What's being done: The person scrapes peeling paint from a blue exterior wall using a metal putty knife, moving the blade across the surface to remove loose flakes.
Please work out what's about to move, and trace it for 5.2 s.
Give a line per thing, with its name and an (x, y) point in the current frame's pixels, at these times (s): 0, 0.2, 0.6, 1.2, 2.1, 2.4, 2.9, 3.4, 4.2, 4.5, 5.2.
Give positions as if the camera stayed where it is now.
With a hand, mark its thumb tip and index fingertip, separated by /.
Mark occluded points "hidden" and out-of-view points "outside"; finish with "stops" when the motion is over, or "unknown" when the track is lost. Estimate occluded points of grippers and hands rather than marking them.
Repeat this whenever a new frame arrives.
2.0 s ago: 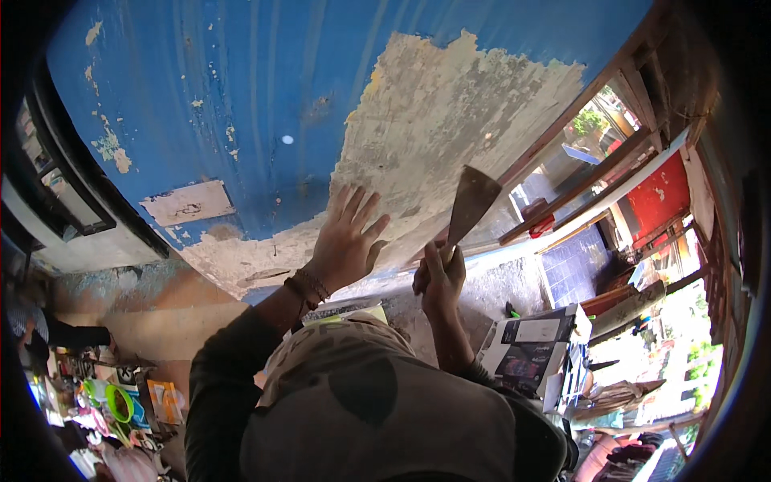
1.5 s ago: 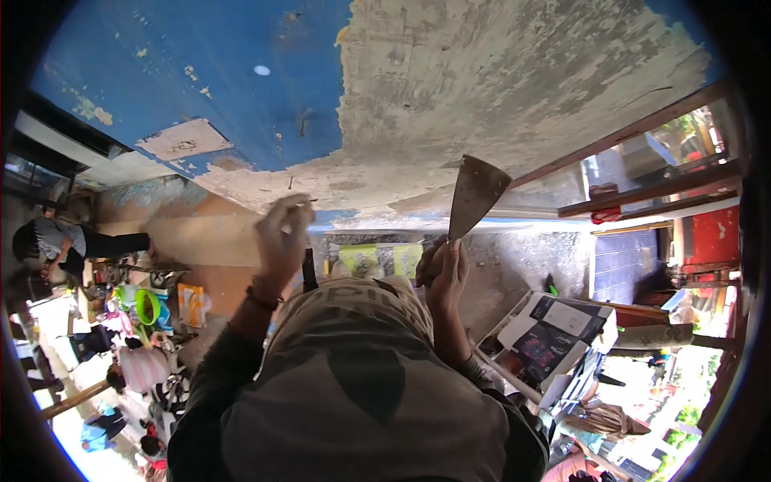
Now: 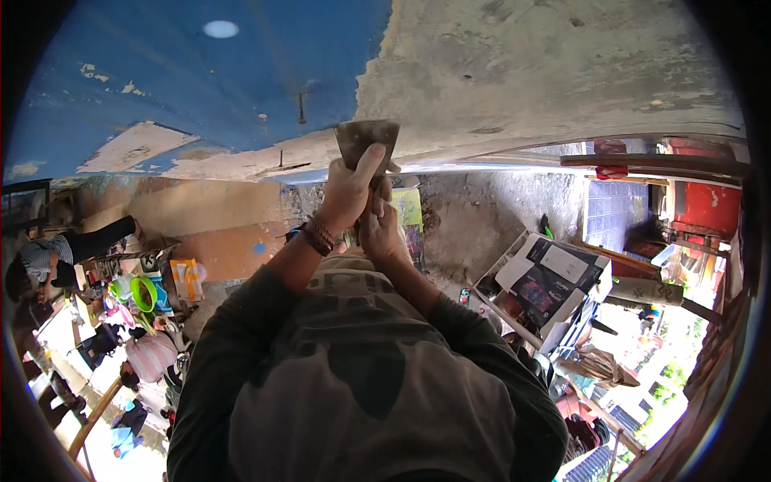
metal putty knife: (367, 169) (371, 168) (372, 163) (373, 160) (381, 160) (379, 138) (374, 158) (384, 150) (384, 170) (385, 171) (387, 142)
left hand: (380, 143)/(391, 168) (383, 137)/(395, 166) (388, 135)/(398, 164) (390, 134)/(400, 166) (400, 135)/(406, 170) (406, 118)/(410, 156) (400, 129)/(404, 164) (406, 121)/(412, 161) (389, 175)/(388, 200) (388, 167)/(387, 200) (390, 149)/(388, 190)
right hand: (362, 191)/(358, 184) (357, 197)/(353, 191) (368, 191)/(358, 207) (365, 197)/(359, 211) (369, 199)/(365, 211) (368, 184)/(362, 198) (367, 194)/(360, 199) (370, 194)/(362, 206) (360, 228)/(358, 222) (361, 227)/(362, 220) (352, 220)/(350, 210)

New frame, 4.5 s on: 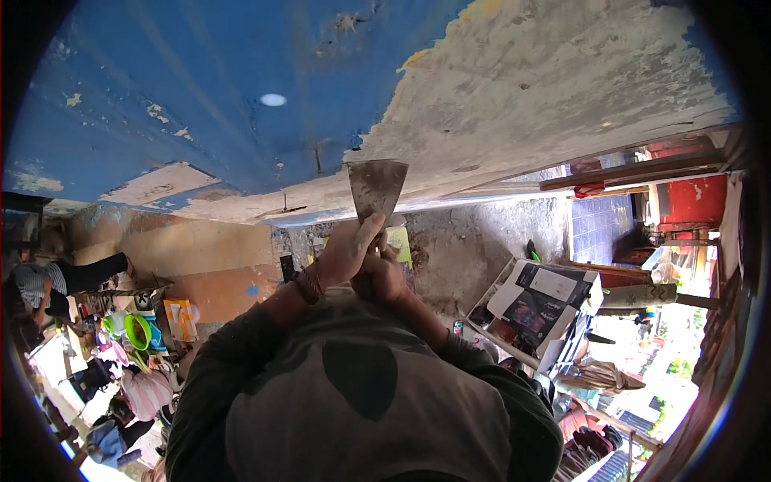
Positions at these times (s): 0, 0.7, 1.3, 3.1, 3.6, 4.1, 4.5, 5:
metal putty knife: (376, 211) (377, 185) (382, 190) (381, 178) (385, 189) (394, 151) (402, 157) (399, 178)
left hand: (380, 207)/(380, 237) (382, 191)/(381, 226) (387, 197)/(387, 235) (397, 184)/(398, 234) (399, 188)/(392, 232) (406, 165)/(404, 215) (413, 166)/(409, 220) (411, 185)/(409, 224)
right hand: (356, 263)/(357, 257) (349, 257)/(347, 247) (357, 269)/(355, 262) (364, 259)/(360, 251) (366, 254)/(363, 243) (365, 238)/(362, 227) (370, 243)/(372, 225) (416, 242)/(385, 214)

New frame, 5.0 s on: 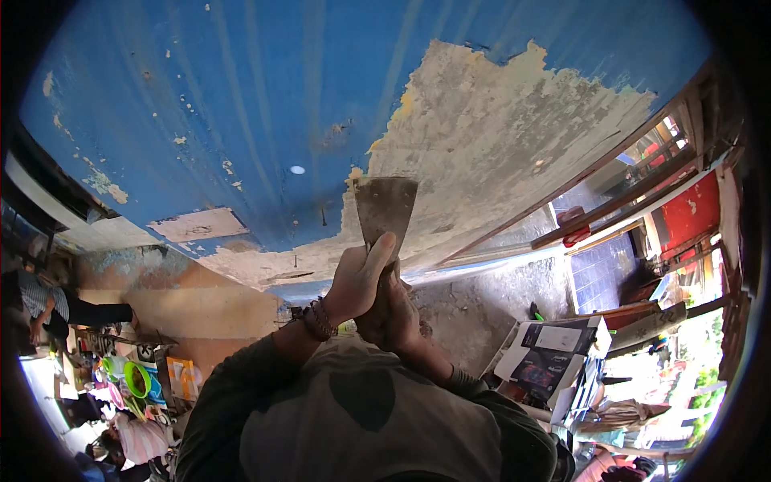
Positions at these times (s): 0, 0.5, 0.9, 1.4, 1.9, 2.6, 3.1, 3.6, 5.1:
metal putty knife: (384, 233) (380, 226) (380, 235) (382, 234) (380, 222) (391, 204) (388, 217) (408, 190) (411, 184)
left hand: (392, 236)/(395, 270) (390, 228)/(391, 254) (391, 231)/(391, 265) (392, 234)/(393, 275) (389, 221)/(393, 263) (400, 209)/(401, 252) (406, 211)/(406, 247) (422, 193)/(422, 230) (432, 172)/(429, 232)
right hand: (400, 282)/(375, 262) (387, 271)/(369, 248) (392, 275)/(370, 255) (391, 281)/(366, 270) (390, 267)/(364, 253) (401, 255)/(377, 240) (410, 265)/(381, 246) (404, 257)/(395, 240) (425, 243)/(390, 225)

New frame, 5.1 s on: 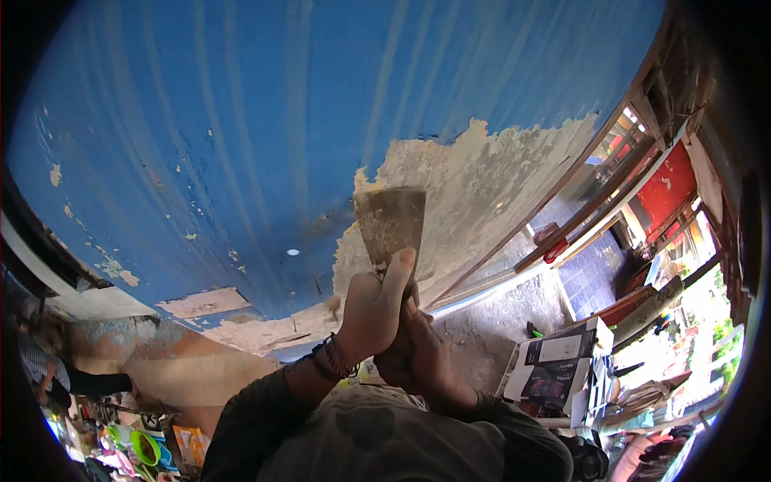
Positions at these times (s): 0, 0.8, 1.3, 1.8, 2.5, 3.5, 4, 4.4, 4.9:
metal putty knife: (392, 251) (416, 228) (405, 245) (410, 215) (419, 242) (381, 291) (392, 338) (388, 336) (374, 314)
left hand: (408, 242)/(412, 289) (430, 228)/(437, 275) (425, 231)/(427, 278) (427, 215)/(428, 264) (438, 228)/(439, 269) (390, 289)/(398, 318) (372, 351)/(365, 353) (395, 353)/(382, 336) (409, 336)/(362, 304)
right hand: (411, 297)/(378, 285) (431, 287)/(407, 299) (426, 287)/(392, 287) (422, 277)/(390, 285) (438, 286)/(404, 299) (406, 319)/(388, 339) (402, 370)/(407, 362) (410, 364)/(410, 346) (406, 332)/(394, 319)

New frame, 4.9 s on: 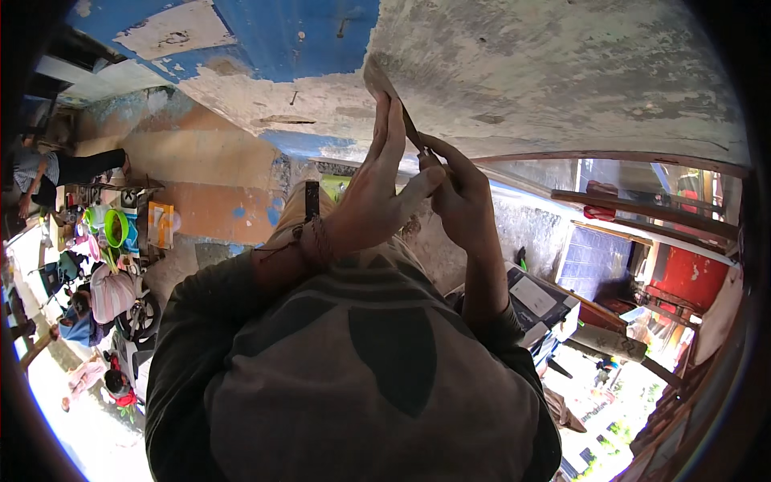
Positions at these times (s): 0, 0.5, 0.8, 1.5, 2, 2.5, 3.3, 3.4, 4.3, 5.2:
metal putty knife: (404, 120) (415, 124) (411, 122) (364, 121) (366, 117) (377, 121) (364, 125) (350, 117) (343, 124) (335, 118)
left hand: (434, 174)/(395, 98) (445, 188)/(408, 99) (438, 177)/(392, 96) (396, 162)/(349, 91) (408, 178)/(356, 88) (415, 184)/(361, 90) (397, 181)/(347, 96) (389, 176)/(338, 94) (376, 172)/(335, 99) (345, 161)/(325, 101)
right hand: (431, 168)/(425, 143) (431, 161)/(430, 135) (418, 155)/(414, 130) (387, 157)/(389, 132) (391, 159)/(392, 131) (395, 161)/(394, 131) (364, 163)/(366, 131) (364, 162)/(365, 130) (368, 171)/(369, 134) (353, 160)/(349, 121)

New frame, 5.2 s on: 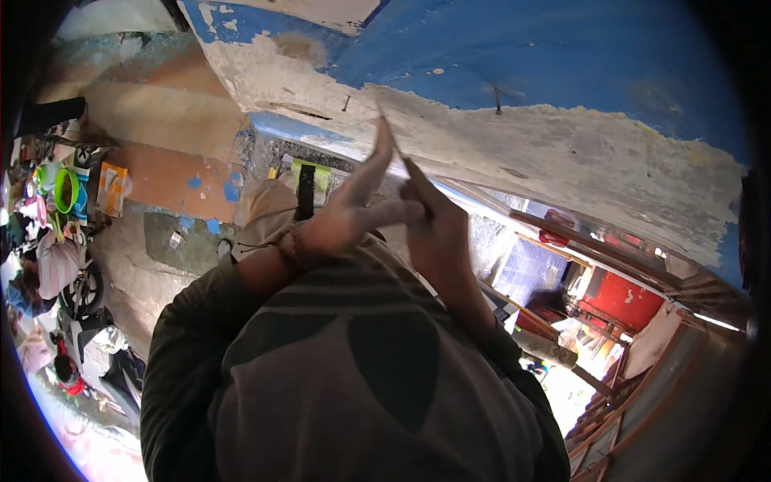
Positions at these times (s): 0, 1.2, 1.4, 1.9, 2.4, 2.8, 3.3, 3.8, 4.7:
metal putty knife: (398, 147) (411, 162) (397, 148) (382, 130) (396, 134) (391, 142) (379, 145) (382, 137) (392, 143)
left hand: (417, 204)/(383, 120) (428, 217)/(396, 127) (425, 206)/(387, 116) (417, 179)/(382, 108) (427, 195)/(390, 114) (415, 191)/(378, 117) (408, 183)/(380, 112) (415, 186)/(384, 111) (409, 192)/(382, 120)
right hand: (405, 193)/(408, 153) (428, 212)/(425, 171) (416, 198)/(415, 154) (405, 175)/(400, 132) (416, 193)/(415, 155) (409, 193)/(407, 155) (404, 187)/(402, 151) (406, 183)/(405, 147) (407, 192)/(404, 153)

